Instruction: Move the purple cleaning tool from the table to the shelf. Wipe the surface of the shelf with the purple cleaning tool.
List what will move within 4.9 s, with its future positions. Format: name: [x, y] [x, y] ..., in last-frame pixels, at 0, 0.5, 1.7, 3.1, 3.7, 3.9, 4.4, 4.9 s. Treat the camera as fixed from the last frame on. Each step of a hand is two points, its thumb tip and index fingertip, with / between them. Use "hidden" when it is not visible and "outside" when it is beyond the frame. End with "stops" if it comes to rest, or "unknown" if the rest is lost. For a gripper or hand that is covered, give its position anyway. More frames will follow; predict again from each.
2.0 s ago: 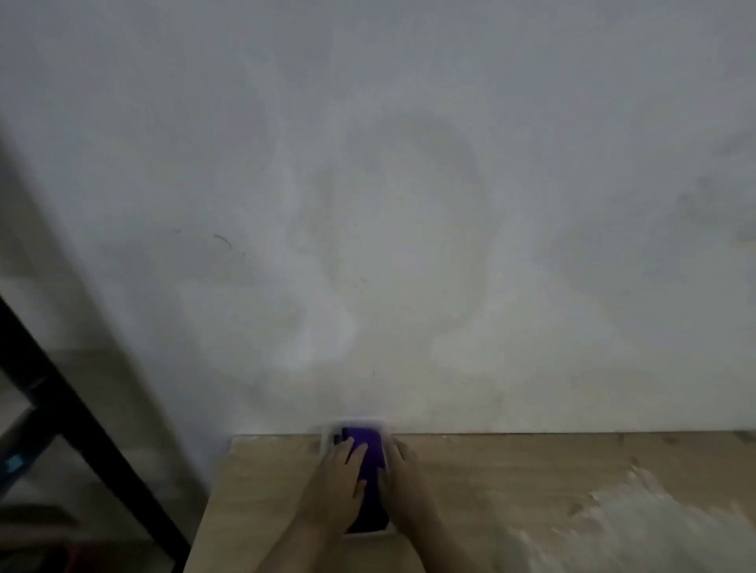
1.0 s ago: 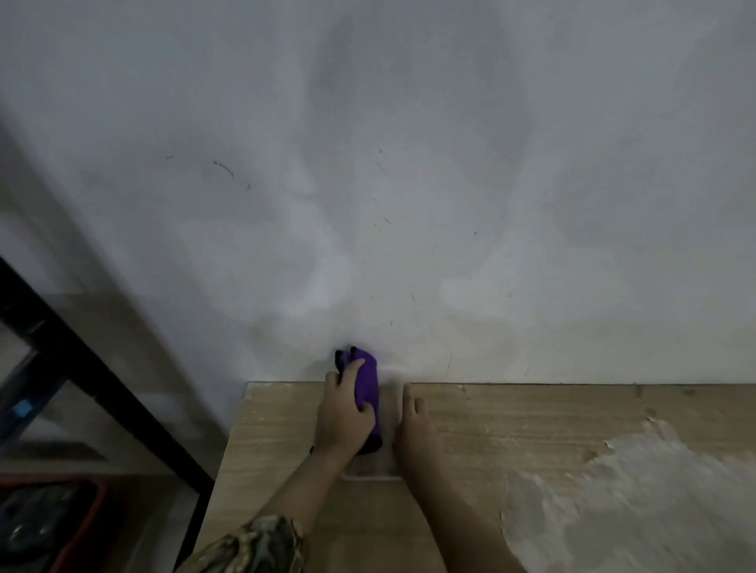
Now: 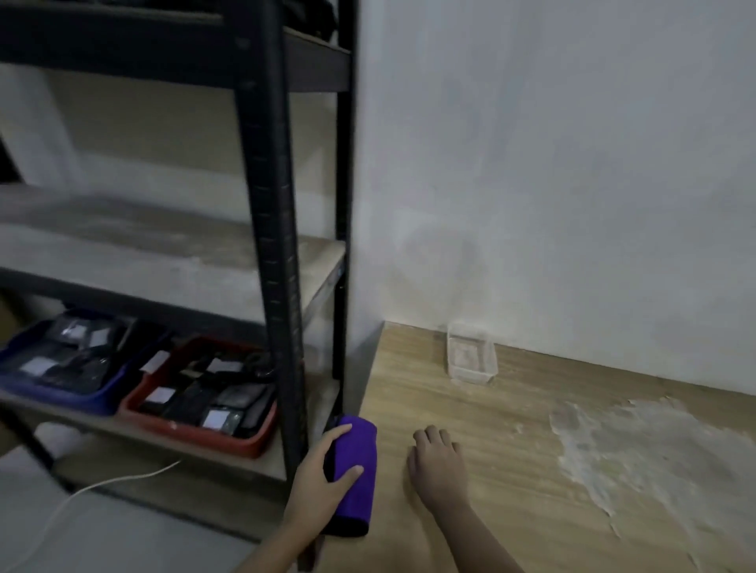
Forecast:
purple cleaning cloth with black trim: [352, 475] [90, 432] [47, 239] outside outside outside outside outside
left hand: [362, 465]/[352, 423] [105, 418]/[91, 378] [50, 219]/[55, 194] outside outside/[1, 222] outside outside outside
right hand: [412, 471]/[415, 461] [181, 393]/[183, 382] [110, 245]/[129, 229] [31, 228]/[62, 212] [1, 223]/[31, 216] outside outside outside

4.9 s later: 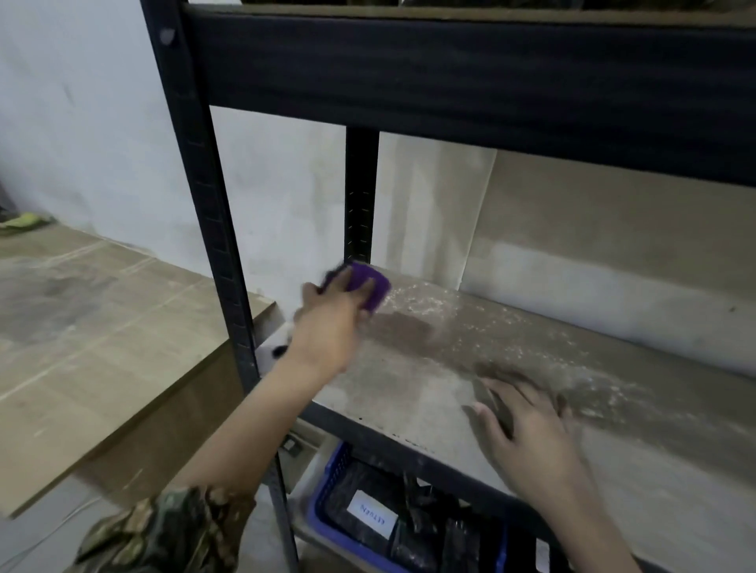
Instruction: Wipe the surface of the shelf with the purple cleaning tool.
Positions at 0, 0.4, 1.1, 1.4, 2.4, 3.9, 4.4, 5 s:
purple cleaning cloth with black trim: [353, 293] [333, 314] [342, 294] [382, 279] [380, 324] [400, 326] [315, 304] [439, 329]
left hand: [358, 309]/[369, 279] [345, 327]/[353, 305] [348, 301]/[347, 287] [381, 289]/[386, 258] [393, 329]/[398, 300] [412, 340]/[421, 307] [325, 309]/[334, 300] [447, 338]/[462, 320]
right hand: [474, 397]/[478, 372] [476, 400]/[478, 375] [497, 399]/[501, 377] [495, 397]/[502, 370] [494, 397]/[500, 369] [539, 413]/[538, 377] [555, 423]/[555, 388] [549, 420]/[552, 388]

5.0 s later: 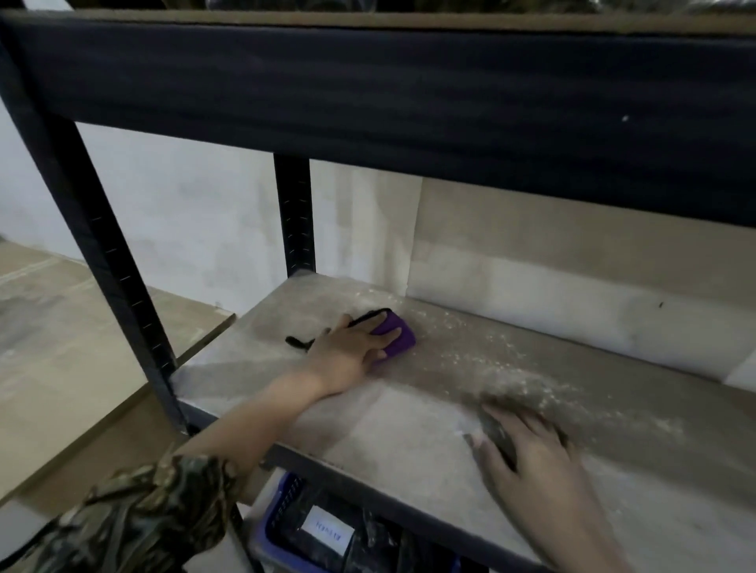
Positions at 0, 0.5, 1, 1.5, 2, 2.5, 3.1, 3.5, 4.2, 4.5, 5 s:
purple cleaning cloth with black trim: [376, 338] [360, 273] [339, 296] [412, 316] [234, 307] [346, 311] [306, 331] [241, 318] [323, 394] [333, 403] [355, 428]
left hand: [382, 347]/[400, 327] [362, 273]/[369, 253] [342, 301]/[347, 285] [415, 321]/[427, 294] [238, 302]/[247, 298] [358, 314]/[364, 292] [308, 348]/[328, 309] [245, 321]/[252, 310] [286, 344]/[290, 327] [287, 352]/[289, 330] [292, 359]/[295, 334]
right hand: [471, 430]/[479, 395] [476, 432]/[479, 406] [478, 427]/[483, 391] [477, 426]/[482, 390] [475, 423]/[486, 386] [403, 412]/[412, 384] [398, 407]/[406, 379] [400, 409]/[406, 379] [327, 402]/[314, 348] [319, 429]/[288, 396] [337, 439]/[325, 387]

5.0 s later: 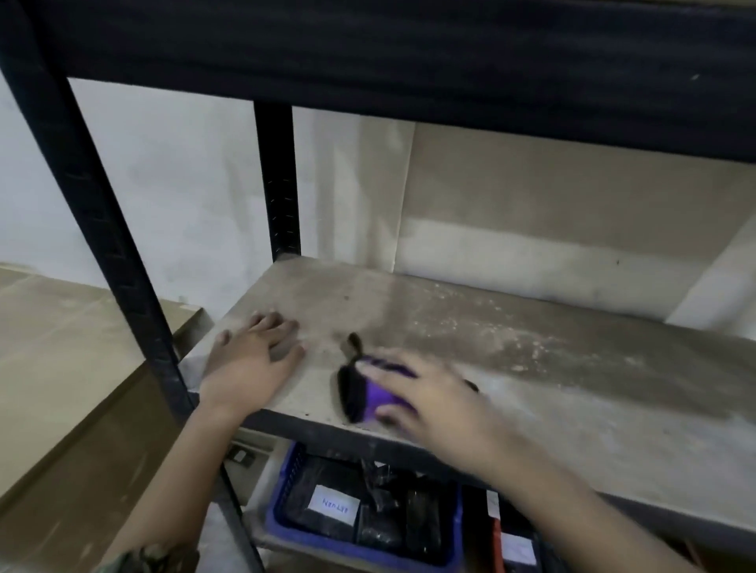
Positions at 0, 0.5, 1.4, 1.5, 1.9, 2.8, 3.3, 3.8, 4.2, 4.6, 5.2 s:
purple cleaning cloth with black trim: [387, 391] [446, 305] [426, 353] [427, 351] [546, 319] [509, 302] [518, 301] [443, 305] [543, 302] [602, 339] [647, 373]
left hand: [304, 338]/[299, 315] [311, 340]/[300, 312] [364, 332]/[375, 308] [379, 344]/[389, 312] [414, 354]/[398, 319] [412, 354]/[396, 318] [413, 353]/[396, 316] [413, 355]/[393, 320] [413, 354]/[392, 321] [418, 356]/[390, 323] [436, 344]/[418, 322]
right hand: [373, 403]/[352, 357] [436, 295]/[445, 275] [411, 380]/[413, 355] [416, 370]/[414, 336] [555, 339]/[545, 298] [515, 297]/[522, 291] [523, 299]/[525, 295] [444, 309]/[437, 290] [545, 306]/[542, 286] [606, 337]/[600, 319] [670, 394]/[641, 371]

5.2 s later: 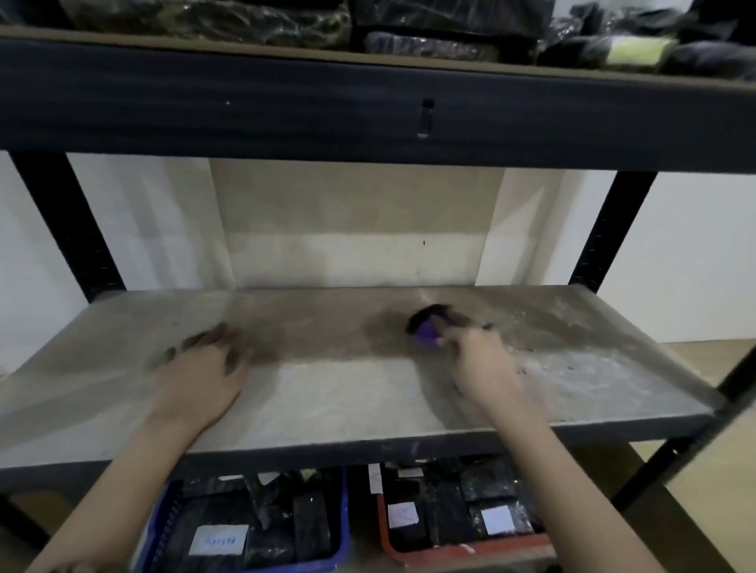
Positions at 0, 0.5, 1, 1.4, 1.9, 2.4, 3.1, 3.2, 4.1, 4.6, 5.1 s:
purple cleaning cloth with black trim: [436, 328] [551, 344] [589, 349] [575, 354] [579, 345] [563, 353] [450, 316] [483, 305] [468, 288] [543, 304] [531, 320]
left hand: [250, 348]/[241, 331] [424, 377]/[398, 343] [433, 380]/[401, 340] [493, 370]/[457, 340] [490, 375]/[457, 343] [489, 374]/[457, 341] [379, 369]/[349, 346] [382, 368]/[351, 343] [382, 368]/[353, 335] [386, 369]/[354, 339] [465, 349]/[430, 319]
right hand: [451, 341]/[434, 329] [565, 355]/[547, 330] [595, 353]/[584, 335] [580, 361]/[564, 342] [587, 353]/[568, 335] [572, 358]/[554, 337] [455, 321]/[446, 312] [483, 307]/[479, 301] [475, 291]/[468, 276] [556, 309]/[542, 302] [538, 330]/[524, 314]

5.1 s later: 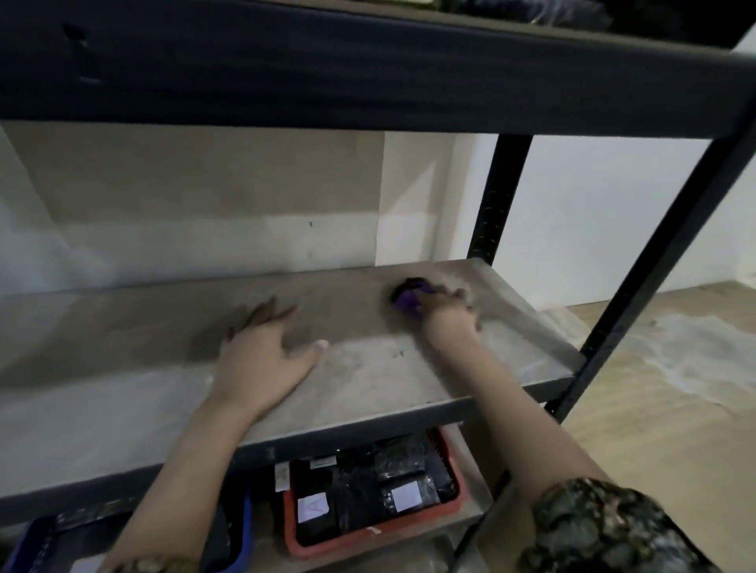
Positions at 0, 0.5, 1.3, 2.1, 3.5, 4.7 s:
purple cleaning cloth with black trim: [418, 299] [393, 299] [419, 270] [521, 298] [448, 351] [406, 264]
left hand: [326, 340]/[301, 308] [392, 363]/[366, 320] [389, 362]/[365, 317] [390, 362]/[366, 318] [382, 359]/[366, 319] [305, 369]/[282, 324]
right hand: [423, 309]/[413, 294] [399, 299]/[386, 286] [426, 276]/[414, 267] [526, 300]/[515, 289] [462, 352]/[441, 331] [407, 271]/[400, 265]

